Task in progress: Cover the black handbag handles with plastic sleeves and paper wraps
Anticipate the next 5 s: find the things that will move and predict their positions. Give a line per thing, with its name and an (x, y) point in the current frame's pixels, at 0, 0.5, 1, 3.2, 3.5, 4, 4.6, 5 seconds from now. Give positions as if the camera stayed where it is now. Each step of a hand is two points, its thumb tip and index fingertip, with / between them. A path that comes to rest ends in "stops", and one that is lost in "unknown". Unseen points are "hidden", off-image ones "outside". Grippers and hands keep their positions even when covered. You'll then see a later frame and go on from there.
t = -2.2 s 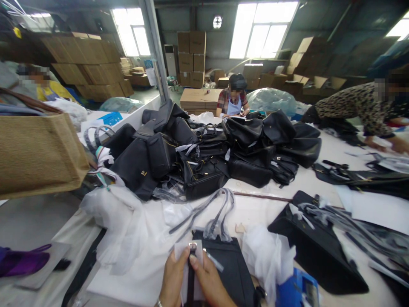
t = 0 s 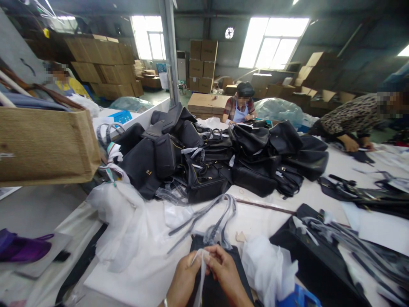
black handbag with gold zipper: (220, 277) (220, 279) (225, 286) hidden hidden hidden outside (236, 306)
white paper wrap: (201, 271) (203, 271) (206, 264) hidden hidden hidden (213, 294) (211, 289)
left hand: (203, 251)/(211, 257) (208, 256)/(210, 265) (209, 263)/(209, 268) unknown
right hand: (206, 255)/(204, 254) (210, 255)/(210, 259) (213, 255)/(213, 263) outside outside outside outside outside

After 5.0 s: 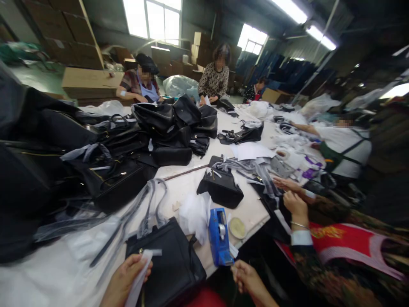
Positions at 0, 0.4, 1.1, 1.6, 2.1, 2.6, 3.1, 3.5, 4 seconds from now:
black handbag with gold zipper: (167, 264) (170, 261) (157, 266) (149, 264) (148, 260) (146, 261) (148, 272) (152, 267) (155, 267)
white paper wrap: (140, 275) (146, 267) (137, 279) (130, 276) (121, 276) (122, 274) (126, 291) (118, 290) (118, 288)
left hand: (152, 257)/(151, 260) (155, 257)/(153, 260) (146, 258)/(146, 264) (136, 260)/(140, 263) (124, 260)/(130, 263) (124, 261)/(129, 257) (120, 280)/(136, 282) (110, 286)/(127, 281) (118, 283)/(129, 280)
right hand: (232, 266)/(236, 274) (231, 267)/(235, 273) (155, 260)/(150, 269) (147, 258)/(140, 258) (136, 257)/(133, 252) (139, 249)/(141, 252) (131, 252)/(139, 257) (130, 281)/(128, 275) (128, 286)/(125, 273)

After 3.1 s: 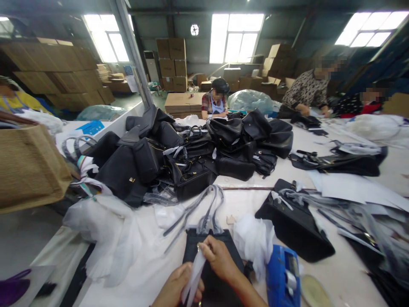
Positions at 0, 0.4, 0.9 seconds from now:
white paper wrap: (194, 275) (188, 269) (188, 268)
left hand: (193, 262)/(201, 273) (188, 263)/(195, 267) (192, 264)/(196, 268)
right hand: (200, 243)/(204, 252) (196, 268)/(192, 262) (192, 271)/(190, 258)

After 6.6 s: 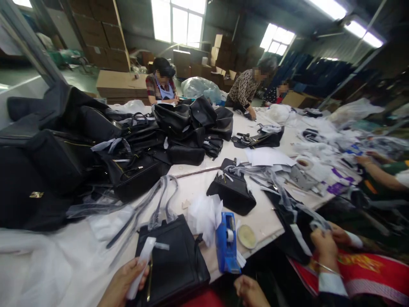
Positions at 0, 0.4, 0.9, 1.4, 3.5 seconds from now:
black handbag with gold zipper: (173, 259) (159, 262) (139, 264) (135, 262) (168, 243)

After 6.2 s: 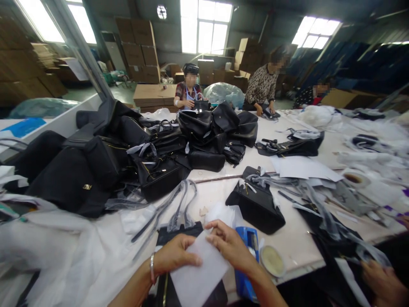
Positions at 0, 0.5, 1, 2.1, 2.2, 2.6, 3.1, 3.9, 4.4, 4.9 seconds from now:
black handbag with gold zipper: (185, 286) (191, 273) (176, 259) (184, 254) (184, 253) (185, 254) (184, 255) (183, 257) stops
white paper wrap: (199, 269) (179, 252) (201, 256) (212, 254) (213, 254) (216, 255) (217, 256) (218, 257) (219, 256) (223, 261)
left hand: (202, 260)/(206, 254) (180, 243)/(182, 238) (206, 250)/(209, 239) (216, 252)/(218, 240) (218, 253)/(220, 241) (225, 254)/(225, 244) (221, 252)/(221, 242) (223, 248)/(226, 249) (226, 256)/(225, 245) (228, 260)/(232, 260)
right hand: (213, 237)/(209, 232) (208, 249)/(208, 252) (210, 253)/(209, 248) (219, 239)/(218, 240) (220, 238)/(219, 240) (222, 240)/(223, 230) (220, 240)/(219, 239) (224, 243)/(216, 246) (221, 243)/(223, 251) (229, 252)/(225, 253)

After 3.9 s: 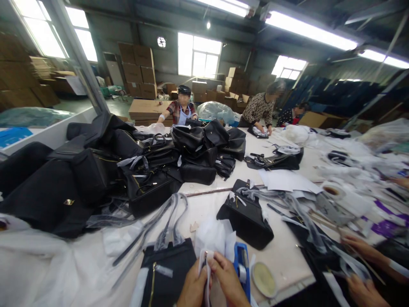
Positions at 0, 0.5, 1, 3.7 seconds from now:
white paper wrap: (206, 273) (207, 272) (210, 278) (211, 287)
left hand: (211, 263)/(214, 264) (213, 271)/(213, 260) (215, 276)/(220, 276) (218, 271)/(220, 277)
right hand: (211, 257)/(204, 261) (209, 258)/(211, 267) (216, 266)/(213, 269) (218, 269)/(218, 276)

